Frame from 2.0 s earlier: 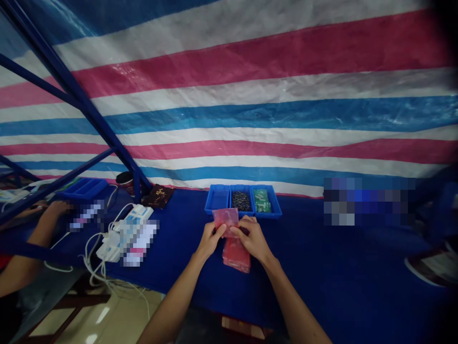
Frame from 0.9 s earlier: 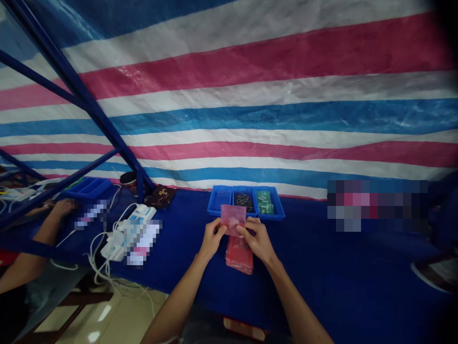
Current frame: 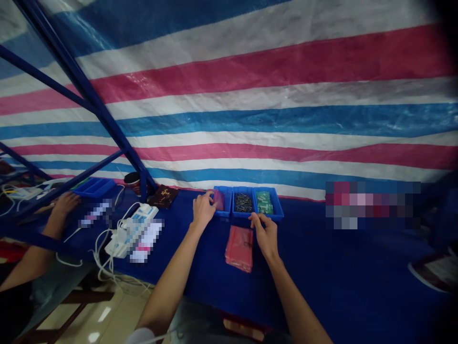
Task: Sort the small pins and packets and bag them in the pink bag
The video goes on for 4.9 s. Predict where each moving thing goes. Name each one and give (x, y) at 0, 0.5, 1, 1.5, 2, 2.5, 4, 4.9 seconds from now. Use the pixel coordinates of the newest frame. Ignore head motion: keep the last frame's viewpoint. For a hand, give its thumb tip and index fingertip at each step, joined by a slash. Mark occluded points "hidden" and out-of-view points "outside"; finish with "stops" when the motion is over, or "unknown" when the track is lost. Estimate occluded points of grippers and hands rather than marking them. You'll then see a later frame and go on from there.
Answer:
pink plastic bag: (240, 246) (240, 246) (240, 246) (239, 247) (241, 223) (238, 225) stops
left hand: (216, 203)/(215, 195) (217, 201)/(217, 192) (221, 205)/(225, 203) (217, 192)/(222, 187) (216, 205)/(218, 203) (217, 205)/(219, 202) (234, 226)/(233, 231) (236, 227)/(238, 228)
right hand: (254, 214)/(250, 224) (253, 214)/(250, 223) (253, 232)/(262, 244) (251, 242)/(255, 250) (252, 216)/(258, 220) (248, 220)/(254, 214) (242, 223)/(245, 234) (239, 227)/(236, 227)

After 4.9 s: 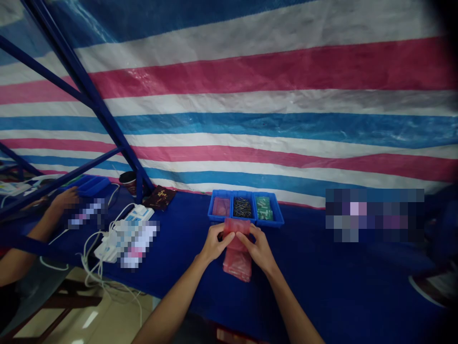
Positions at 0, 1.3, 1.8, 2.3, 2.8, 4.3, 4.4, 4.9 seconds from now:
left hand: (235, 233)/(237, 234) (234, 232)/(235, 230) (232, 230)/(235, 232) (234, 231)/(235, 237) (234, 232)/(233, 235) (236, 234)/(237, 234) (236, 235)/(237, 234) (230, 228)/(227, 238)
right hand: (238, 233)/(235, 233) (238, 232)/(238, 239) (237, 234)/(235, 237) (238, 234)/(235, 230) (238, 235)/(234, 233) (240, 234)/(239, 241) stops

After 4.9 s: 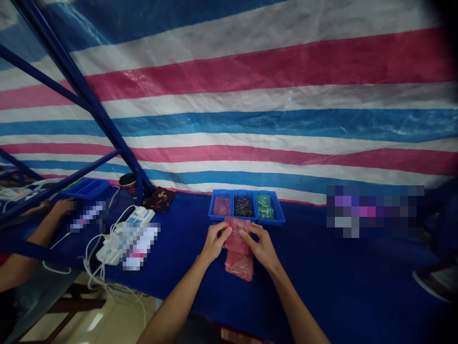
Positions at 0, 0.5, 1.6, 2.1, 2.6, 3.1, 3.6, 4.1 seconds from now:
pink plastic bag: (238, 234) (237, 236) (221, 205) (222, 204) (225, 207) (226, 207) (220, 206) (220, 206)
pink plastic bag: (240, 262) (240, 262) (240, 262) (240, 262) (240, 262) (242, 256) (241, 239) (235, 223)
left hand: (231, 228)/(228, 238) (233, 231)/(235, 238) (221, 201)/(216, 202) (218, 204)/(216, 197) (222, 211)/(226, 211) (224, 209)/(230, 203) (245, 237)/(242, 232) (234, 227)/(232, 231)
right hand: (240, 232)/(239, 238) (241, 232)/(239, 239) (259, 220)/(258, 230) (257, 220)/(257, 232) (249, 228)/(252, 236) (244, 241)/(247, 240) (252, 228)/(256, 230) (242, 231)/(243, 238)

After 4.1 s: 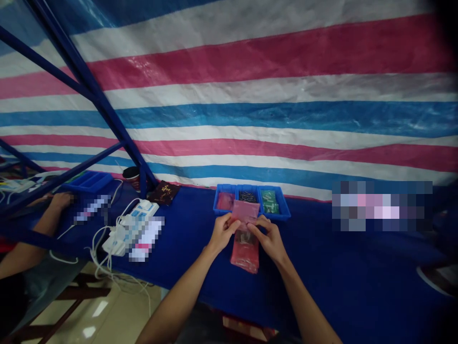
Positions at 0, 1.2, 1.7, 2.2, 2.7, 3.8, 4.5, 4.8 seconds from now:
pink plastic bag: (245, 216) (243, 219) (243, 219) (243, 218) (242, 219) (241, 218) (223, 192) (226, 198)
left hand: (239, 220)/(237, 225) (242, 228)/(240, 237) (241, 228)/(238, 237) (241, 227)/(238, 236) (241, 228)/(240, 236) (236, 223)/(233, 238) (220, 197)/(218, 199) (226, 204)/(222, 207)
right hand: (248, 225)/(248, 231) (247, 226)/(244, 230) (247, 226)/(245, 230) (248, 226)/(245, 231) (247, 226)/(245, 232) (246, 226)/(250, 238) (263, 215)/(262, 227) (262, 215)/(261, 228)

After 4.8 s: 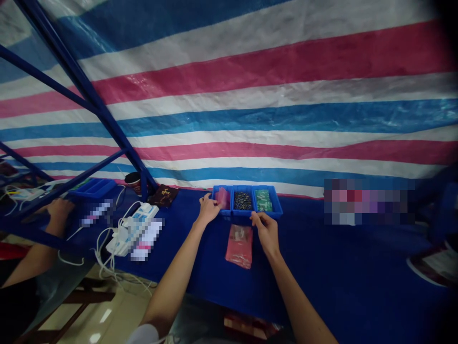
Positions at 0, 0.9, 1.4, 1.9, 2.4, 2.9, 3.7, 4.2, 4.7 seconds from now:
pink bag with small packet: (240, 245) (240, 245) (238, 243) (238, 231) (239, 226) (239, 224) (239, 224) (235, 230) (235, 229)
left hand: (222, 204)/(219, 208) (223, 206)/(227, 205) (227, 213)/(231, 211) (236, 226)/(232, 234) (234, 225)/(232, 231) (233, 224)/(228, 234) (234, 225)/(230, 235) (229, 221)/(230, 231) (232, 224)/(233, 234)
right hand: (253, 213)/(253, 225) (240, 230)/(243, 225) (240, 228)/(244, 226) (244, 221)/(247, 219) (243, 222)/(244, 223) (240, 224)/(239, 226) (238, 227)/(241, 235) (235, 231)/(239, 239) (237, 228)/(238, 234)

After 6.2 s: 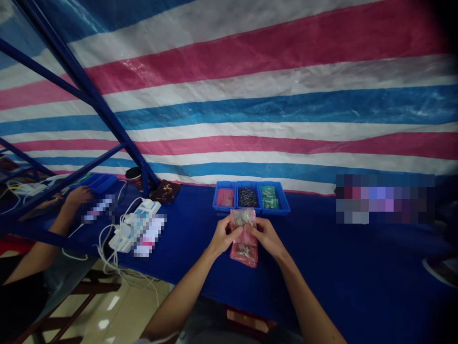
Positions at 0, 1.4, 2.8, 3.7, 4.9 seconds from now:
pink bag with small packet: (243, 226) (244, 229) hidden (229, 198) (224, 196)
pink bag with small packet: (244, 253) (244, 253) (244, 253) (246, 245) (242, 222)
right hand: (245, 227)/(243, 229) (245, 229)/(244, 230) (259, 212)/(257, 222) (243, 234)/(245, 228) (245, 223)/(249, 230)

